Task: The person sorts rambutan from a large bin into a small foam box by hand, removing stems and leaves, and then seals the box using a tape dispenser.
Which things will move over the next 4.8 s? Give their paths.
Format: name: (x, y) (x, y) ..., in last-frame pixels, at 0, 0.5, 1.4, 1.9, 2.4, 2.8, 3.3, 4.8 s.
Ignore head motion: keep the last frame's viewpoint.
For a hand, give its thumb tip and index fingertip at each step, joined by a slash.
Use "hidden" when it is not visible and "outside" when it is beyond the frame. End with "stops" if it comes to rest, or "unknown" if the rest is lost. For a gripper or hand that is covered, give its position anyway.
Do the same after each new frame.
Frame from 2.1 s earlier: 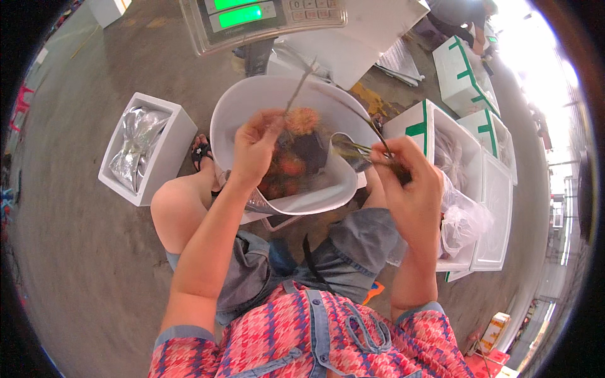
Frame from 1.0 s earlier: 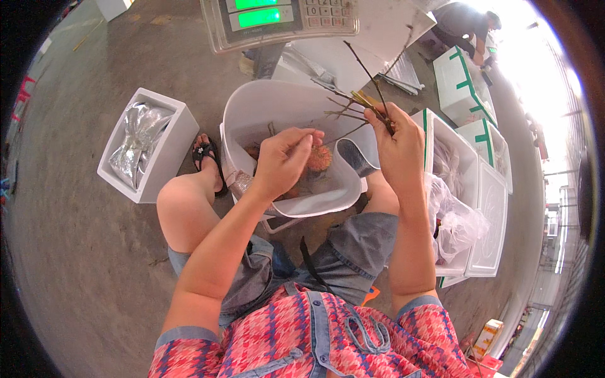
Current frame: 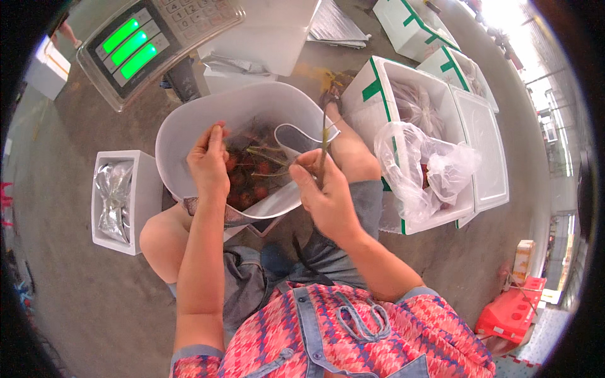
bundle of bare rambutan stems: (307, 163) (310, 176) hidden hidden hidden hidden hidden hidden
small forked rambutan branch: hidden hidden hidden (243, 176) (252, 159) (248, 163) (260, 163) (250, 148)
left hand: (215, 134)/(220, 125) (291, 176)/(294, 147) (253, 213)/(243, 205) (247, 218)/(239, 220) (207, 167)/(209, 160) (213, 162)/(216, 151) (229, 162)/(232, 160) (232, 155)/(241, 154)
right hand: (287, 171)/(297, 169) (302, 196)/(294, 191) (379, 167)/(376, 172) (256, 168)/(246, 155) (271, 158)/(273, 151) (281, 168)/(281, 162) (294, 169)/(294, 164) (253, 162)/(251, 161)

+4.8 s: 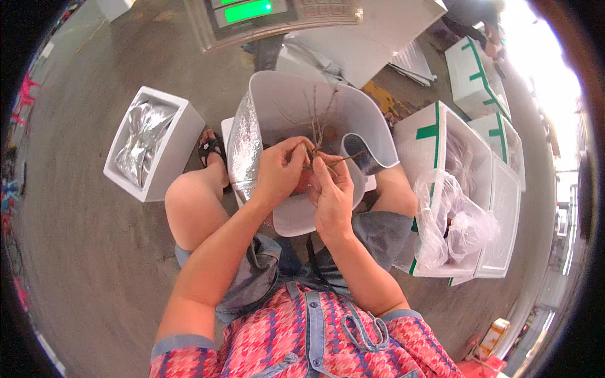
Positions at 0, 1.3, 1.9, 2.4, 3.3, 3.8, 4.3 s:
white-lined foil insulation bag: (307, 142) (313, 149) (297, 164) (301, 171) (296, 154) stops
left hand: (297, 141)/(304, 143) (327, 249)/(322, 221) (281, 169)/(269, 149) (259, 140)/(263, 105) (382, 165)/(398, 152) (384, 240)/(393, 233) (368, 236)/(377, 228)
right hand: (321, 158)/(318, 156) (313, 183)/(312, 179) (290, 166)/(287, 146) (330, 188)/(325, 175) (465, 232)/(471, 232) (455, 247)/(457, 248) (439, 232)/(442, 231)

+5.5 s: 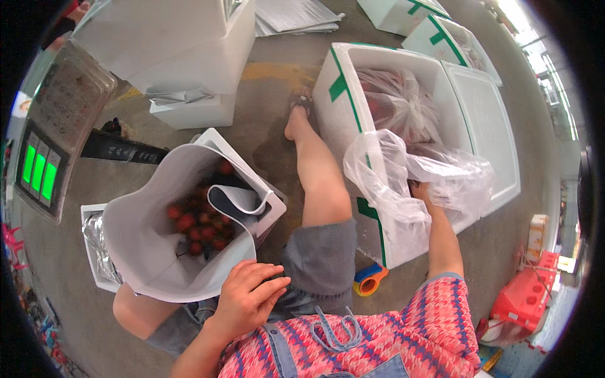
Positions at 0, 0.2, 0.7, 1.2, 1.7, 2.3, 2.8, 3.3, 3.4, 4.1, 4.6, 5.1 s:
large rambutan bunch on a branch: hidden (428, 183) (439, 191) (501, 180) (493, 127) (143, 248) (188, 229) (198, 212) (198, 209) (144, 253) (156, 249) (280, 220)
white-lined foil insulation bag: (181, 222) (181, 222) (183, 217) (186, 212) (195, 203) (207, 208) (207, 207) (205, 207) (205, 208) (182, 222) stops
left hand: (281, 292)/(284, 282) (279, 299)/(284, 291) (215, 293)/(213, 283) (223, 285)/(216, 266) (238, 292)/(234, 274) (234, 293)/(239, 276) (236, 299)/(241, 279) (246, 303)/(241, 283) (245, 303)/(240, 283) (132, 264)/(126, 249) (119, 237)/(121, 227) (167, 195)/(173, 206)
right hand: (409, 182)/(414, 176) (412, 191)/(416, 191) (462, 174)/(461, 174) (568, 145)/(559, 160) unknown

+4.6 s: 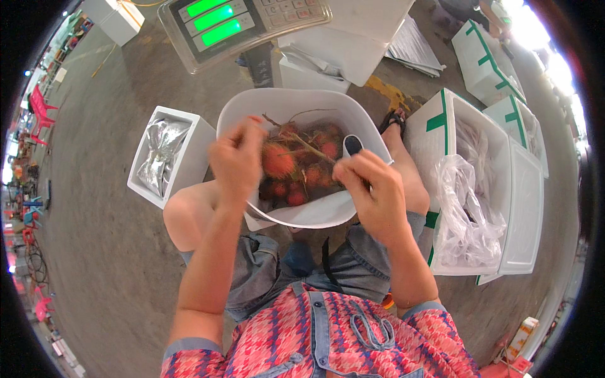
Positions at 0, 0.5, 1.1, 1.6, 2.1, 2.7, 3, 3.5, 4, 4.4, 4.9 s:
large rambutan bunch on a branch: (301, 151) (431, 167) (405, 160) (355, 134) (377, 184) (439, 193) hidden hidden hidden hidden hidden
small rambutan sprig: hidden hidden hidden hidden hidden hidden hidden (302, 144) (302, 152) (296, 164) (303, 162)
left hand: (251, 126)/(256, 121) (289, 129)/(284, 142) (306, 96)/(309, 95) (314, 123)/(315, 101) (274, 126)/(287, 133) (298, 157)/(293, 130) (289, 146)/(290, 132) (285, 129)/(287, 133) (285, 145)/(289, 136) (263, 168)/(268, 161) (272, 167)/(271, 159)
right hand: (347, 171)/(346, 170) (427, 166)/(412, 170) (365, 160)/(378, 137) (327, 136)/(339, 130) (367, 177)/(368, 177) (442, 186)/(429, 201) (458, 265)/(453, 268) (512, 294)/(508, 286) (339, 158)/(334, 139) (319, 119)/(313, 113) (331, 149)/(334, 150)

